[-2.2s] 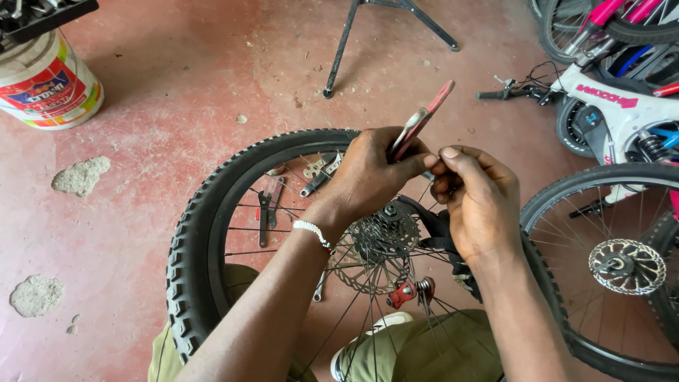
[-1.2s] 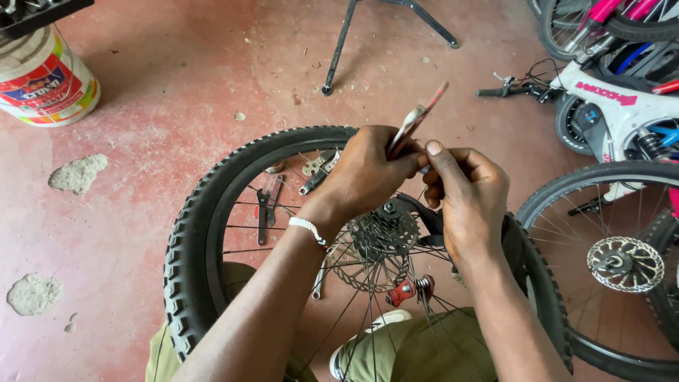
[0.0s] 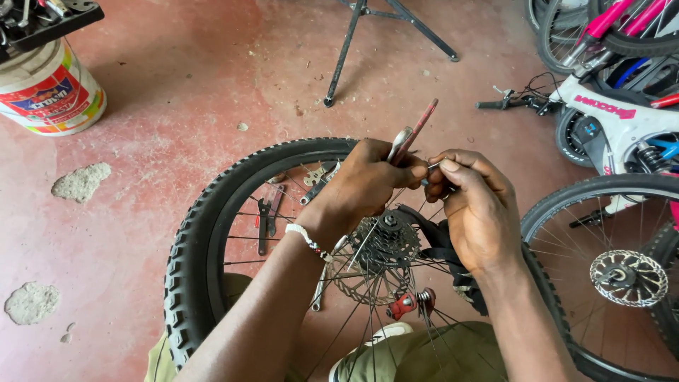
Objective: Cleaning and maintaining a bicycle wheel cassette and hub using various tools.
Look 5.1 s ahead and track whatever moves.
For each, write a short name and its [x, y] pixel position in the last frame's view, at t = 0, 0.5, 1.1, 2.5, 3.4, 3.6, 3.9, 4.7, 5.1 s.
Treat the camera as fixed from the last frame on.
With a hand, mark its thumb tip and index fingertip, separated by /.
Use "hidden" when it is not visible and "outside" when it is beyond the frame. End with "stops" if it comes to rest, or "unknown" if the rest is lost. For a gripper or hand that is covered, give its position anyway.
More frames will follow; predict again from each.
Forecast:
red-handled wrench and silver spanner bunch: [403, 143] [392, 138] [401, 135] [401, 141] [411, 162] [410, 170] [388, 138] [395, 143] [395, 140]
thin metal spoke: [390, 206] [399, 196] [428, 187] [417, 177] [438, 199] [422, 212] [405, 193] [427, 166] [430, 163]
left hand: [422, 167]/[417, 170] [421, 171]/[414, 174] [422, 167]/[418, 169] [424, 170]/[422, 167] [435, 199]/[428, 197] [412, 197]/[407, 195] [396, 157]/[393, 162] [419, 168]/[417, 166] [426, 160]/[423, 157]
right hand: [450, 161]/[438, 159] [427, 177]/[432, 167] [436, 170]/[444, 175] [438, 164]/[436, 166] [449, 188]/[444, 194] [435, 200]/[430, 204] [414, 183]/[420, 174] [439, 168]/[441, 156] [443, 164]/[440, 165]

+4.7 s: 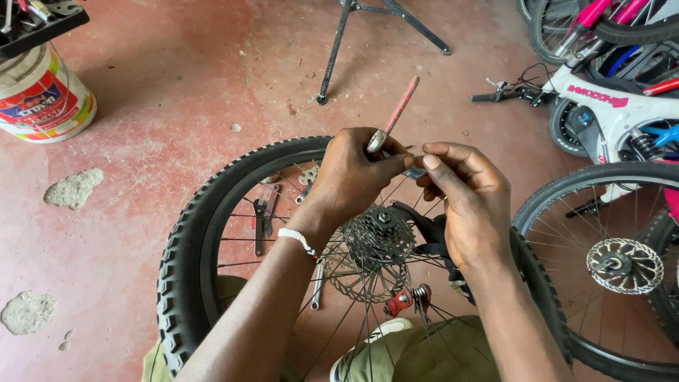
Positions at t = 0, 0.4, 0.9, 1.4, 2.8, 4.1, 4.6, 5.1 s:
red-handled wrench and silver spanner bunch: [381, 138] [380, 135] [378, 138] [377, 135] [333, 189] [342, 186] [347, 186] [347, 188]
thin metal spoke: [414, 159] [417, 156] [413, 158] [402, 182] [409, 215] [404, 204] [390, 198] hidden
left hand: [406, 162]/[404, 160] [411, 153]/[409, 151] [407, 155]/[400, 154] [409, 141]/[403, 148] [334, 202]/[329, 209] [341, 198]/[337, 200] [350, 198]/[341, 200] [347, 201]/[337, 198]
right hand: [425, 161]/[427, 149] [429, 157]/[427, 158] [425, 159]/[419, 153] [412, 162]/[410, 155] [402, 220]/[401, 218] [397, 212]/[393, 214] [383, 204]/[380, 207] [387, 212]/[377, 216]

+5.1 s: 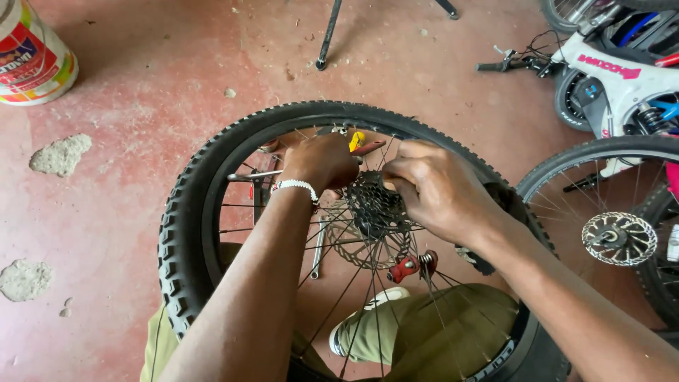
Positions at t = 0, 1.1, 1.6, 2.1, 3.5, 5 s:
right hand: [397, 176]/[386, 180] [395, 164]/[387, 171] [403, 169]/[391, 177] [417, 174]/[408, 176] [409, 182]/[397, 180] [512, 127]/[536, 91]

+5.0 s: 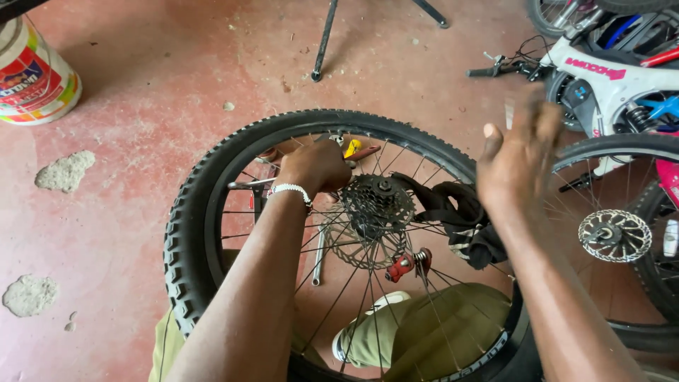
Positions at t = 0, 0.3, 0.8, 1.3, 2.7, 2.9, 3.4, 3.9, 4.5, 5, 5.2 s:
knobby-tyred bicycle wheel with cassette: [367, 225] [367, 222] [363, 228] [368, 220] [365, 220] [365, 221] [369, 222] [369, 224] [370, 224] [388, 205] [386, 152]
red-handled wrench and silver spanner bunch: [351, 157] [350, 153] [351, 152] [351, 151] [349, 156] [351, 158] [356, 158] [357, 164] [361, 165] [229, 2] [220, 57]
black rag with white print: [458, 218] [443, 205] [354, 196] [449, 159] [452, 188] [477, 238] [483, 271] [467, 286] [454, 256] [443, 250] [426, 197]
red folding multi-tool: [407, 265] [407, 265] [407, 265] [407, 265] [407, 265] [407, 265] [425, 256] [386, 270] [375, 317] [340, 302] [330, 298]
left hand: [337, 174]/[335, 170] [338, 173]/[332, 173] [337, 170]/[332, 173] [344, 167]/[332, 169] [338, 174]/[331, 175] [333, 176]/[330, 181] [329, 178]/[328, 185] [330, 181]/[332, 188] [336, 181]/[334, 186] [234, 26]/[246, 28] [253, 59]/[226, 95]
right hand: [492, 130]/[511, 96] [445, 225]/[454, 215] [365, 193]/[368, 172] [435, 154]/[427, 153] [455, 160]/[459, 167] [456, 209]/[461, 202] [449, 232]/[448, 224] [412, 254]/[422, 242] [428, 234]/[448, 234] [412, 213]/[417, 228] [407, 166]/[421, 188]

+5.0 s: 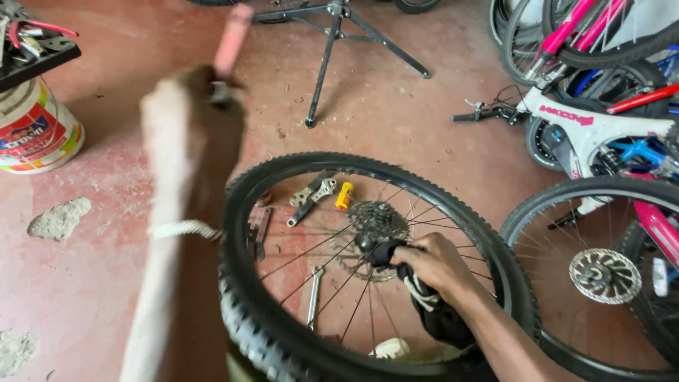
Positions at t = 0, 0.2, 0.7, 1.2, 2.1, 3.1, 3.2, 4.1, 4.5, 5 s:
knobby-tyred bicycle wheel with cassette: [373, 249] [371, 197] [312, 144] [327, 150] [344, 159] [346, 166] [347, 171] [346, 168] [344, 169] [340, 167]
red-handled wrench and silver spanner bunch: [223, 76] [213, 120] [275, 107] [311, 124] [326, 142] [335, 144] [334, 149] [335, 146] [335, 146] [323, 138]
black rag with white print: [426, 295] [410, 243] [372, 216] [352, 181] [352, 218] [355, 220] [352, 227] [356, 209] [369, 216] [371, 191]
left hand: [227, 95]/[237, 96] [243, 121]/[218, 152] [301, 116]/[291, 122] [331, 140]/[318, 135] [329, 168]/[332, 143] [344, 174]/[340, 149] [346, 172]/[338, 151] [345, 169]/[337, 150] [342, 168]/[337, 150] [325, 166]/[323, 150]
right hand: [396, 257]/[403, 272] [391, 210]/[406, 231] [386, 183]/[387, 192] [364, 154]/[369, 151] [370, 206]/[374, 201] [373, 214]/[370, 191] [369, 210]/[372, 197] [373, 198]/[373, 187] [401, 196]/[409, 197] [378, 185]/[385, 158]

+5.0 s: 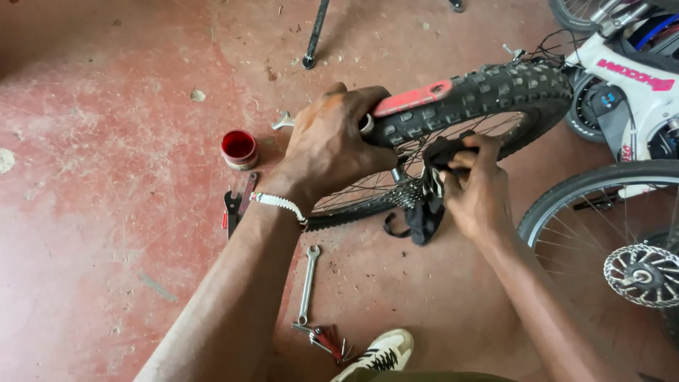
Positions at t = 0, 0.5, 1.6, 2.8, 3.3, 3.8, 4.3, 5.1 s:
knobby-tyred bicycle wheel with cassette: [408, 164] [407, 168] [396, 162] [398, 171] [381, 163] [412, 146] [402, 150] [394, 149]
red-handled wrench and silver spanner bunch: [384, 109] [371, 114] [364, 83] [375, 164] [346, 151] [362, 162] [339, 150] [320, 143]
black rag with white print: [433, 191] [417, 216] [417, 213] [420, 213] [395, 226] [392, 226] [410, 208] [393, 221]
left hand: [382, 161]/[380, 130] [367, 165]/[376, 123] [359, 99]/[355, 99] [381, 173]/[378, 166] [370, 158]/[361, 160] [372, 169]/[358, 161] [363, 137]/[345, 146] [333, 141]/[329, 144]
right hand: [445, 182]/[467, 144] [421, 201]/[409, 183] [404, 188]/[386, 161] [394, 192]/[394, 177] [419, 161]/[411, 167] [396, 146]/[399, 155] [441, 174]/[452, 160] [402, 181]/[399, 151]

